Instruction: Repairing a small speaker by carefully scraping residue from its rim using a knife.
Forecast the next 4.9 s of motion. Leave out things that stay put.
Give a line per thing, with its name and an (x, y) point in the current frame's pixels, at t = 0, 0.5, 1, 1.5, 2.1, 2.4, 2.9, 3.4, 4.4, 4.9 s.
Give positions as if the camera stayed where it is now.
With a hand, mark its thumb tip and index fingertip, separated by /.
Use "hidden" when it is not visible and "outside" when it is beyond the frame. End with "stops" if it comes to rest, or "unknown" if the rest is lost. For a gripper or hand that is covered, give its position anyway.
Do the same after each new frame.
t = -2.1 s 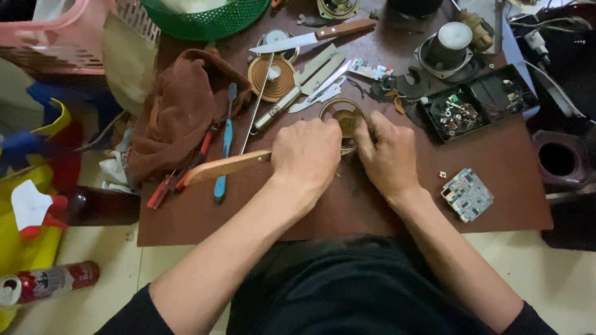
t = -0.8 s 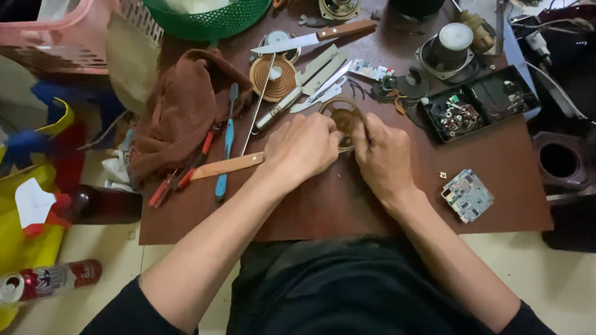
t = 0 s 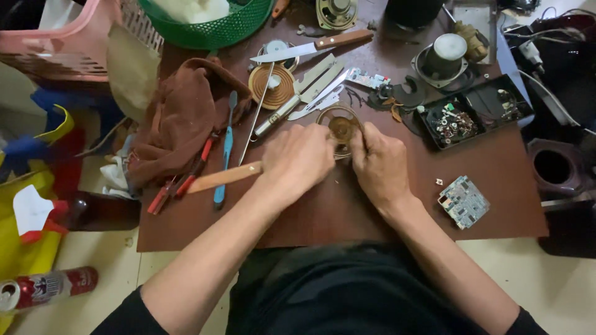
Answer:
wooden-handled knife: (255, 168) (259, 164) (274, 180) (263, 159) (253, 138) (251, 141) (255, 163) (274, 205) (281, 193) (289, 220)
left hand: (331, 143)/(325, 154) (326, 144)/(323, 151) (342, 154)/(337, 161) (326, 144)/(325, 152) (318, 136)/(315, 142) (321, 139)/(315, 144) (324, 147)/(320, 153) (309, 144)/(311, 135) (299, 161)/(296, 157) (317, 157)/(318, 151)
right hand: (355, 131)/(362, 147) (358, 130)/(370, 134) (367, 127)/(367, 126) (362, 130)/(368, 134) (350, 121)/(357, 122) (351, 121)/(357, 121) (349, 118)/(357, 119) (348, 136)/(371, 138) (374, 120)/(378, 113) (350, 141)/(371, 123)

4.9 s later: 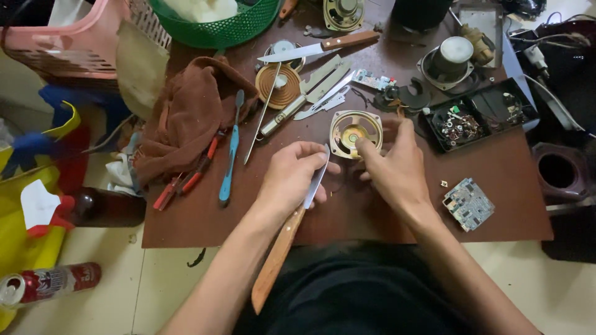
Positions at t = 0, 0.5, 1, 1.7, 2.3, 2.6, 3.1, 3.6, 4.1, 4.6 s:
wooden-handled knife: (295, 220) (312, 246) (293, 187) (311, 134) (294, 115) (288, 119) (297, 123) (316, 143) (332, 154) (304, 130)
left hand: (324, 157)/(325, 152) (341, 214)/(333, 170) (328, 150)/(338, 129) (334, 137)/(337, 133) (329, 132)/(333, 130) (326, 132)/(329, 130) (329, 131)/(332, 130) (333, 136)/(339, 135) (343, 138)/(345, 133) (336, 132)/(335, 130)
right hand: (357, 142)/(378, 124) (351, 151)/(372, 110) (333, 152)/(372, 111) (337, 151)/(368, 116) (336, 149)/(368, 115) (329, 144)/(368, 116) (337, 150)/(368, 115) (337, 150)/(368, 117) (341, 147)/(368, 120) (334, 149)/(370, 118)

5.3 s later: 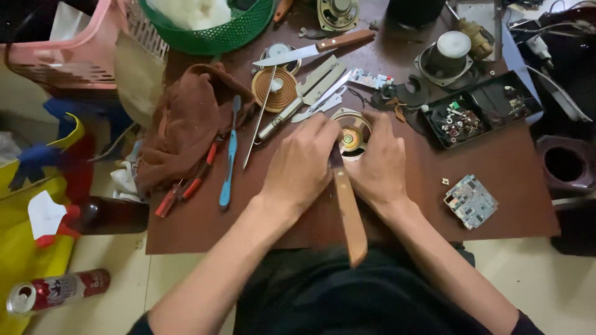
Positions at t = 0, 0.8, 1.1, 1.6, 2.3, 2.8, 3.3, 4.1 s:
wooden-handled knife: (342, 184) (326, 199) (337, 196) (331, 193) (335, 186) (339, 187) (344, 191) (338, 201)
left hand: (327, 149)/(336, 142) (327, 163)/(332, 165) (335, 160)/(340, 164) (333, 161)/(337, 162) (327, 157)/(341, 154) (326, 164)/(340, 157) (339, 157)/(347, 160) (337, 161)/(341, 162)

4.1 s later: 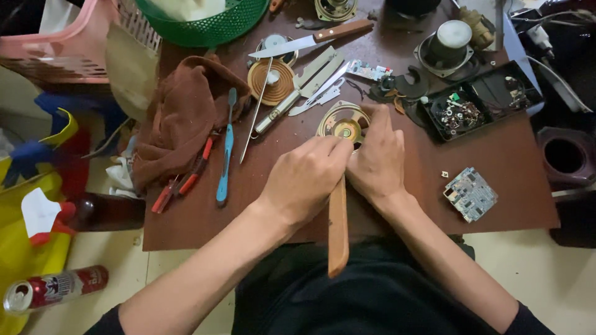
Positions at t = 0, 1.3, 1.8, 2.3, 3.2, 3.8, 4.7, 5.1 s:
wooden-handled knife: (337, 195) (349, 194) (334, 186) (278, 117) (303, 138) (297, 188) (293, 184) (288, 181)
left hand: (336, 154)/(340, 154) (348, 147)/(346, 149) (336, 148)/(342, 146) (321, 118)/(320, 115) (346, 130)/(343, 135) (331, 145)/(320, 137) (324, 150)/(323, 162) (322, 150)/(330, 164)
right hand: (345, 140)/(362, 113) (348, 138)/(364, 109) (348, 146)/(362, 109) (325, 144)/(366, 109) (338, 151)/(353, 96) (330, 149)/(357, 92) (318, 159)/(351, 104) (319, 160)/(345, 103)

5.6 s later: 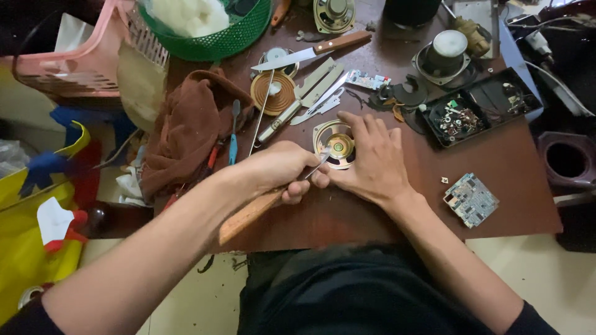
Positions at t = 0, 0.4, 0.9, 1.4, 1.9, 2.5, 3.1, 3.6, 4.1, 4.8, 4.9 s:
wooden-handled knife: (284, 190) (283, 196) (286, 199) (278, 197) (290, 203) (302, 205) (301, 205) (297, 215) (276, 192) (278, 185) (276, 186)
left hand: (321, 160)/(326, 172) (319, 166)/(317, 176) (321, 164)/(322, 174) (316, 166)/(311, 178) (322, 166)/(325, 173) (322, 161)/(330, 176) (326, 163)/(331, 178) (322, 155)/(324, 180) (315, 161)/(317, 175) (319, 150)/(320, 171) (320, 153)/(320, 169)

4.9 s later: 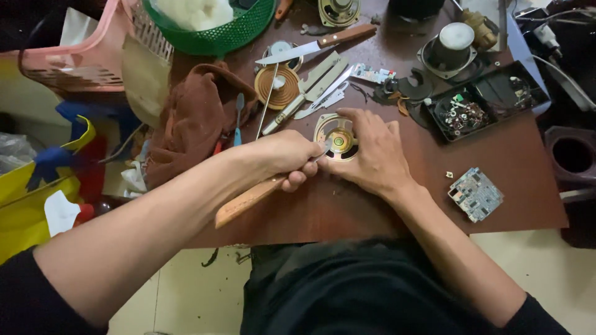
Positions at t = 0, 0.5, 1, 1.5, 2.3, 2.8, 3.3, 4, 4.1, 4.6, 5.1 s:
wooden-handled knife: (280, 180) (287, 180) (303, 201) (305, 207) (353, 158) (304, 164) (312, 162) (298, 153) (292, 150) (297, 141) (300, 139)
small open metal speaker frame: (337, 138) (337, 139) (338, 140) (343, 138) (350, 134) stops
left hand: (324, 147)/(324, 163) (323, 146)/(327, 159) (333, 165)/(341, 178) (324, 174)/(332, 174) (343, 157)/(340, 150) (325, 156)/(338, 152) (323, 151)/(324, 152) (315, 145)/(326, 143) (314, 140)/(325, 139) (315, 136)/(328, 138) (314, 134)/(326, 134)
right hand: (318, 166)/(339, 113) (322, 164)/(342, 113) (339, 172)/(349, 110) (330, 167)/(337, 104) (342, 158)/(357, 101) (340, 158)/(365, 100) (336, 156)/(363, 102) (330, 156)/(361, 106) stops

